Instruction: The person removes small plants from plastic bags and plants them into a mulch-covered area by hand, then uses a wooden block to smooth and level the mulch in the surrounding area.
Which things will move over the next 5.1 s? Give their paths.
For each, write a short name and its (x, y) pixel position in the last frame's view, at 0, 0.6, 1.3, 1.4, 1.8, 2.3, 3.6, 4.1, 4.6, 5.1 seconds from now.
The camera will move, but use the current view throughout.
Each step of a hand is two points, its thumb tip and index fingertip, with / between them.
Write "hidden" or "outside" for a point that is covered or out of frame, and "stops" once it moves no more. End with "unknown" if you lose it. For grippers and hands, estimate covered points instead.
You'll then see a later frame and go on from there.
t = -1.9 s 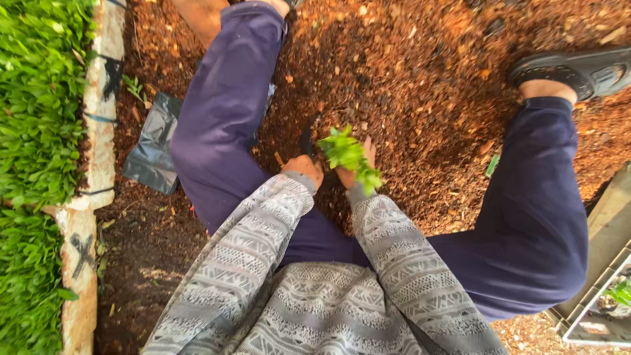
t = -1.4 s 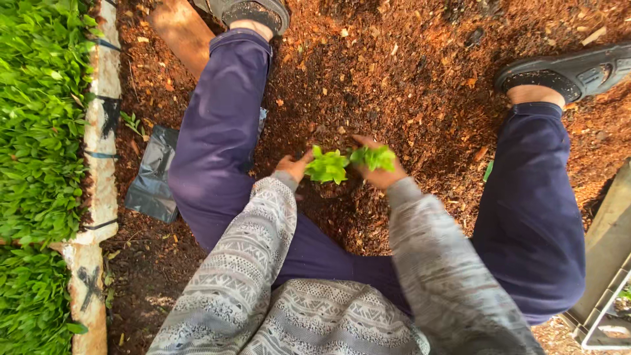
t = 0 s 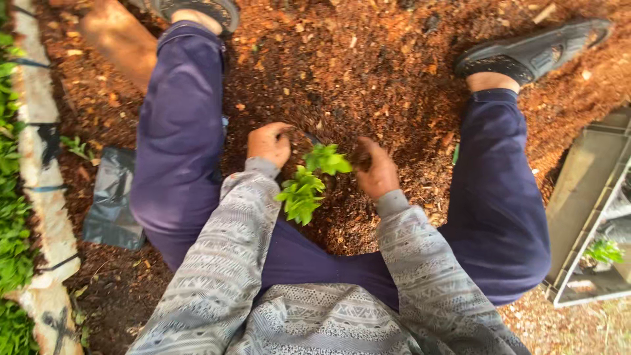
small green leafy seedling: (311, 179) (315, 188) (288, 219) (285, 202) (286, 197) (286, 197) (286, 197) (301, 184) (301, 190) (308, 177)
black plastic planting bag with soil: (311, 163) (276, 172) (276, 172) (276, 172) (290, 163) (292, 170) (295, 163) (289, 166) (283, 172) (282, 165)
left hand: (288, 133)/(293, 122) (314, 156)/(314, 151) (293, 184)/(293, 175) (269, 159)/(275, 154) (268, 144)/(273, 130) (285, 143)/(289, 135) (287, 145)/(290, 136) (274, 155)/(260, 141) (273, 180)/(253, 173) (278, 185)/(274, 195)
right hand: (358, 166)/(363, 141) (350, 184)/(375, 157) (304, 163)/(293, 146) (308, 168)/(299, 152) (316, 166)/(299, 144) (328, 175)/(301, 158) (333, 156)/(317, 131) (322, 174)/(305, 141) (332, 155)/(325, 151) (289, 184)/(305, 162)

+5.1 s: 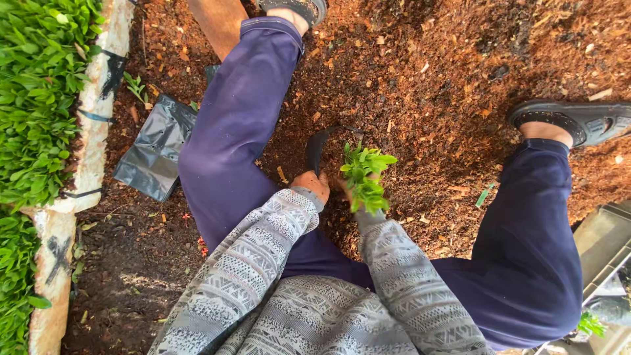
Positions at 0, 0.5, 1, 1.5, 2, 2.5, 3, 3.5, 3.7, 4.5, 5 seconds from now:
small green leafy seedling: (365, 176) (362, 180) (354, 187) (360, 193) (346, 218) (376, 190) (376, 190) (376, 190) (376, 190) (376, 190) (377, 168)
black plastic planting bag with soil: (333, 158) (335, 165) (336, 157) (342, 157) (342, 157) (336, 166) (336, 165) (339, 166) (345, 165) (337, 160) (341, 162)
left hand: (326, 175)/(316, 183) (332, 155)/(307, 149) (324, 161)/(311, 141) (369, 164)/(364, 141) (364, 206)/(354, 187) (331, 128)/(312, 126) (323, 135)/(307, 132) (325, 149)/(327, 138) (342, 141)/(340, 132) (324, 153)/(310, 131) (323, 165)/(306, 147)
right hand: (335, 177)/(354, 161) (338, 176)/(355, 162) (373, 153)/(378, 132) (389, 170)/(365, 130) (373, 176)/(382, 135) (359, 171)/(366, 155) (369, 183)/(378, 170) (407, 164)/(423, 139) (386, 179)/(391, 157) (369, 163)/(355, 135) (375, 161)/(375, 152)

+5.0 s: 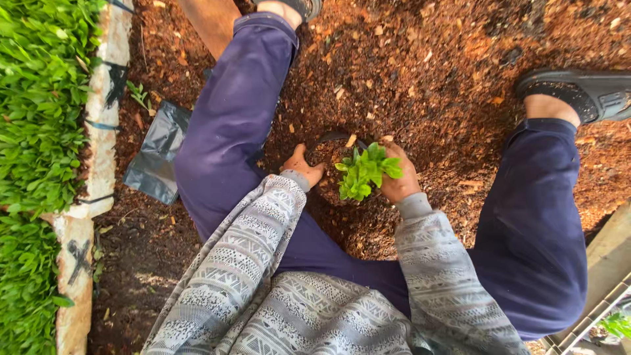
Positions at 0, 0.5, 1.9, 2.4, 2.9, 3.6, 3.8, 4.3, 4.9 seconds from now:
small green leafy seedling: (366, 171) (345, 173) (345, 173) (345, 173) (345, 173) (350, 206) (349, 212) (349, 205) (350, 210)
black plastic planting bag with soil: (339, 165) (336, 162) (331, 171) (333, 173) (335, 167) (323, 156) stops
left hand: (320, 169)/(302, 151) (322, 161)/(314, 143) (316, 150)/(313, 134) (325, 145)/(326, 134) (322, 145)/(318, 143) (343, 185)/(338, 169) (343, 190)/(337, 174) (344, 187)/(337, 170) (346, 192)/(339, 176)
right hand: (372, 162)/(371, 152) (361, 138)/(346, 106) (367, 196)/(370, 164) (369, 170)/(353, 146) (373, 176)/(367, 152) (361, 160)/(343, 144) (356, 163)/(336, 149) (324, 106)/(298, 93) (371, 160)/(347, 137)

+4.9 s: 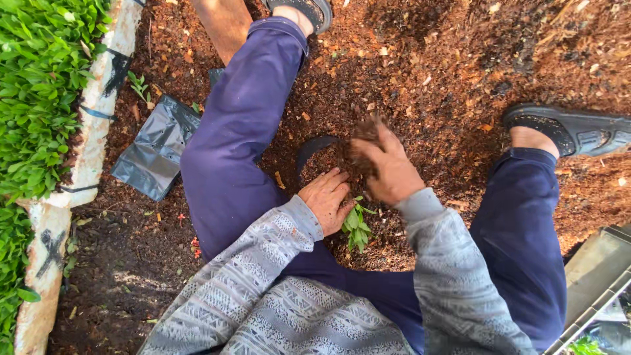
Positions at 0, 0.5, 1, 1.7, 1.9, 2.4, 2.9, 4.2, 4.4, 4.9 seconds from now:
small green leafy seedling: (356, 224) (350, 182) (350, 182) (350, 182) (350, 182) (350, 182) (350, 182) (336, 229) (335, 223) (347, 201)
black plastic planting bag with soil: (327, 165) (330, 174) (329, 175) (333, 166) (343, 166) (343, 168) (335, 171) (324, 176) stops
left hand: (352, 204)/(345, 188) (323, 152)/(302, 136) (323, 148)/(308, 143) (332, 144)/(321, 137) (336, 143)/(331, 134) (339, 144)/(338, 141) (323, 149)/(324, 133) (342, 194)/(339, 182) (333, 174)/(336, 171) (309, 140)/(304, 134)
right hand: (377, 174)/(356, 149) (372, 171)/(372, 156) (362, 182)/(368, 173) (371, 177)/(374, 168) (377, 159)/(382, 141) (375, 188)/(376, 160) (383, 195)/(391, 174) (352, 175)/(347, 155) (354, 180)/(355, 157) (398, 188)/(405, 182)

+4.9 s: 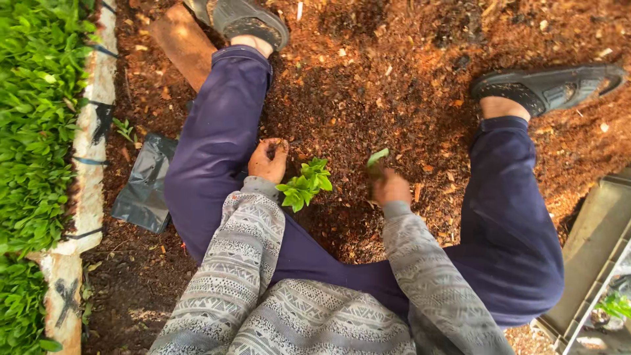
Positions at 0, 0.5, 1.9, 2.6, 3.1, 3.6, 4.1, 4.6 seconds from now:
small green leafy seedling: (306, 184) (306, 184) (306, 184) (306, 184) (306, 184) (306, 184) (306, 184) (310, 198)
black plastic planting bag with soil: (303, 176) (301, 173) (307, 169) (308, 165) (309, 176) (309, 161) (305, 155) (298, 157)
left hand: (282, 146)/(278, 141) (286, 161)/(273, 150) (296, 165)/(291, 149) (292, 150)/(294, 143) (282, 159)/(282, 139) (291, 151)/(288, 130) (285, 156)/(284, 137) (310, 186)/(315, 168)
right hand: (378, 176)/(384, 170) (345, 164)/(335, 137) (374, 179)/(368, 161) (332, 162)/(333, 134) (348, 186)/(345, 163) (330, 158)/(314, 152) (351, 87)/(352, 43) (350, 159)/(339, 134)

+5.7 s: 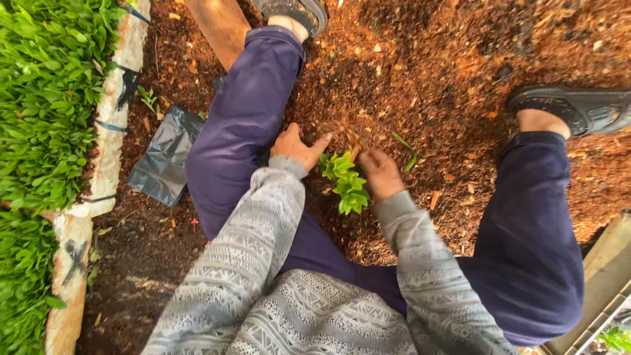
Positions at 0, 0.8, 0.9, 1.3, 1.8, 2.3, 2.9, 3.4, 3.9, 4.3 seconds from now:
small green leafy seedling: (344, 181) (344, 181) (344, 181) (344, 181) (351, 155) (342, 138) (339, 156) (327, 149) (327, 149) (346, 174)
black plastic planting bag with soil: (333, 158) (331, 164) (333, 163) (329, 162) (325, 161) (332, 159) (332, 159) (323, 163) (325, 164) (322, 146)
left hand: (321, 134)/(300, 132) (311, 147)/(281, 141) (311, 147)/(285, 139) (310, 146)/(289, 138) (309, 138)/(290, 140) (333, 143)/(329, 132) (315, 142)/(315, 138) (308, 144)/(298, 132) (309, 144)/(303, 133) (326, 162)/(328, 153)
right hand: (363, 162)/(365, 149) (388, 159)/(399, 127) (397, 177)/(403, 154) (369, 209)/(397, 182) (351, 162)/(358, 146) (368, 174)/(363, 143) (359, 160)/(354, 139) (361, 173)/(370, 138) (359, 165)/(340, 134) (357, 127)/(345, 116)

